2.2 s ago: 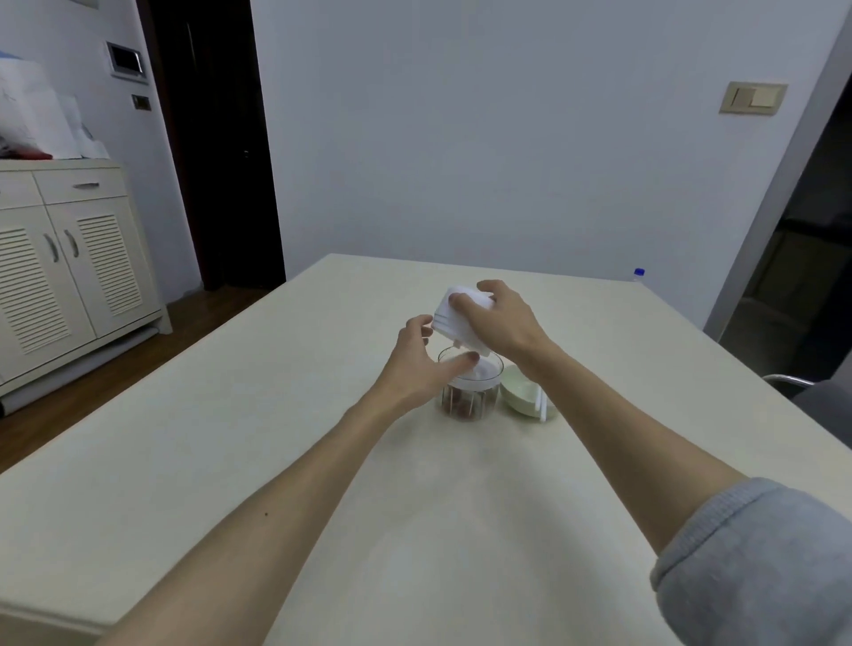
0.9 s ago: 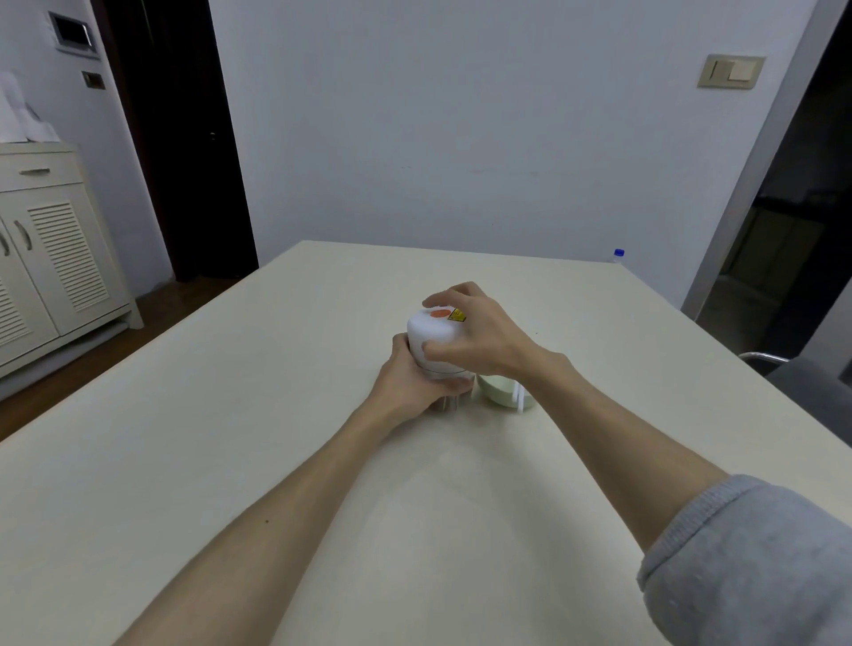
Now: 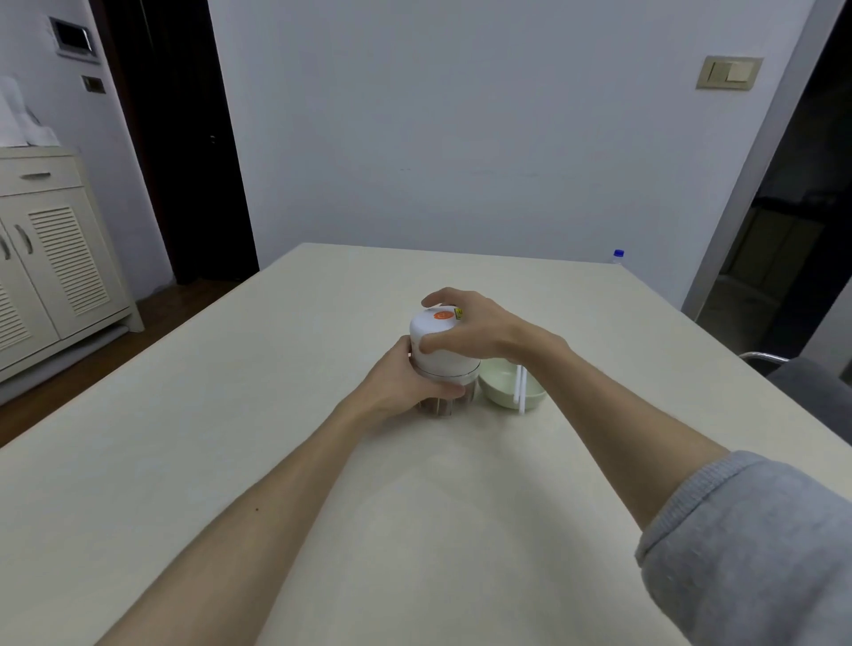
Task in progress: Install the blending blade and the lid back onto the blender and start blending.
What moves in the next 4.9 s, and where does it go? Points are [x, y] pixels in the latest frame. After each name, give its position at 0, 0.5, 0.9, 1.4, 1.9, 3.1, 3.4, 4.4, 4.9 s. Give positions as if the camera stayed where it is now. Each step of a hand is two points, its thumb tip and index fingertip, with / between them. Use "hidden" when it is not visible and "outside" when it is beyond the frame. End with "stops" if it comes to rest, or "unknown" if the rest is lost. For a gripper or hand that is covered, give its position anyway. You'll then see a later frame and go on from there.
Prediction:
right hand: [421, 336]/[420, 301] [420, 342]/[421, 307] [402, 339]/[423, 305] [411, 338]/[409, 309] [410, 338]/[417, 310] [414, 339]/[407, 314] [404, 339]/[427, 309] [408, 340]/[402, 326] [408, 330]/[413, 322]

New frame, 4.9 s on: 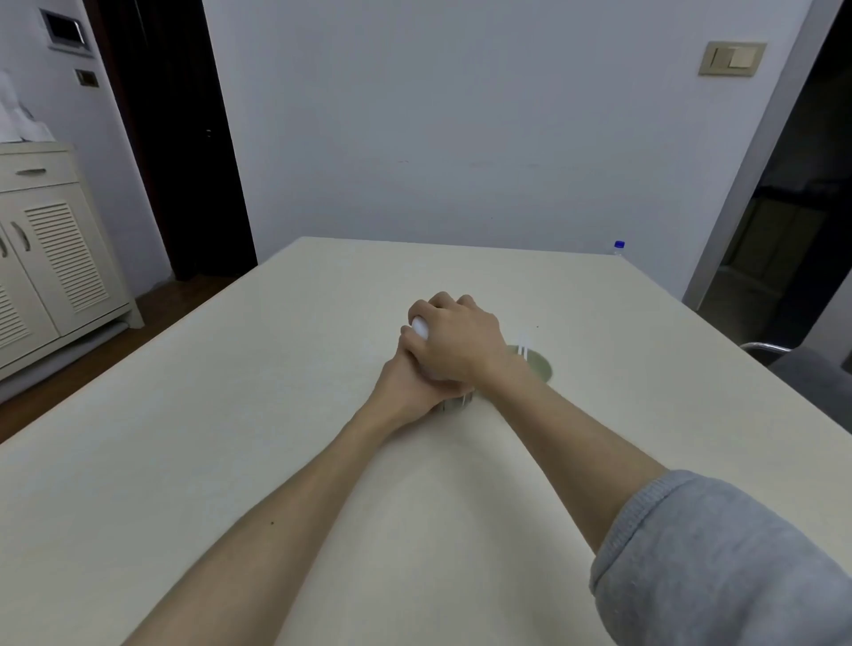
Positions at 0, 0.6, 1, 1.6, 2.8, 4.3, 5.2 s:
left hand: [476, 382]/[449, 340] [466, 387]/[454, 370] [479, 384]/[445, 338] [479, 387]/[433, 313] [479, 384]/[445, 335] [480, 385]/[437, 324] [477, 386]/[443, 336]
right hand: [407, 323]/[412, 315] [410, 328]/[412, 317] [406, 318]/[410, 307] [446, 313]/[440, 321] [453, 319]/[448, 315] [451, 317]/[441, 313] [444, 315]/[444, 317]

